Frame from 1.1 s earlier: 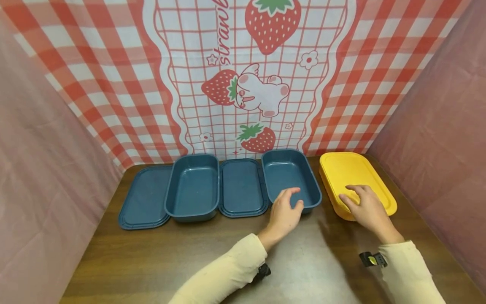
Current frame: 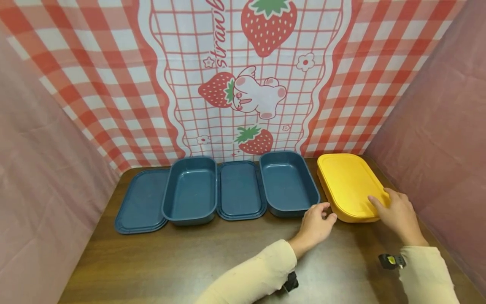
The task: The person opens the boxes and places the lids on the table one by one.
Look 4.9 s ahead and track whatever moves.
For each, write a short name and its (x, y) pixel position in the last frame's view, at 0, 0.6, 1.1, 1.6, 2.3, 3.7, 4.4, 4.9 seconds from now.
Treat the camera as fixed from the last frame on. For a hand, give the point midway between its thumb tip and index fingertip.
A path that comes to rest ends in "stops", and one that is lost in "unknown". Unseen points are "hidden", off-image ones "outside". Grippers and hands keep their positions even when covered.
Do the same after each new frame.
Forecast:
right hand: (380, 193) (388, 197) (391, 199) (392, 201) (391, 201) (382, 198) (380, 198) (378, 197)

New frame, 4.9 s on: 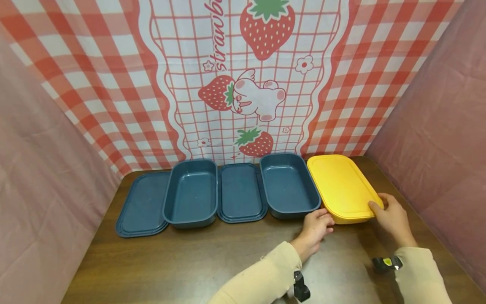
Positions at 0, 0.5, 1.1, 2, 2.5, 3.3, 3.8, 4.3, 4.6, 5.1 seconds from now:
yellow plastic lid: (344, 186) (343, 186) (343, 186) (344, 186) (343, 184) (342, 184) (343, 183) (344, 180) (344, 179) (347, 174)
right hand: (378, 198) (365, 203) (349, 212) (349, 214) (350, 213) (350, 213) (351, 213) (354, 210) (356, 208) (360, 202)

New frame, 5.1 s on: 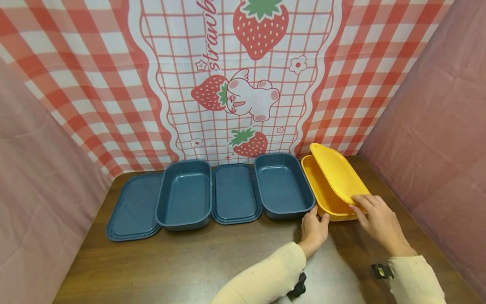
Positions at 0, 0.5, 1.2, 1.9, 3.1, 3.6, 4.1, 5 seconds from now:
yellow plastic lid: (340, 174) (342, 168) (357, 166) (371, 166) (380, 174) (379, 177) (381, 181) (379, 184)
right hand: (354, 201) (363, 197) (381, 191) (402, 188) (412, 197) (406, 198) (408, 203) (402, 210)

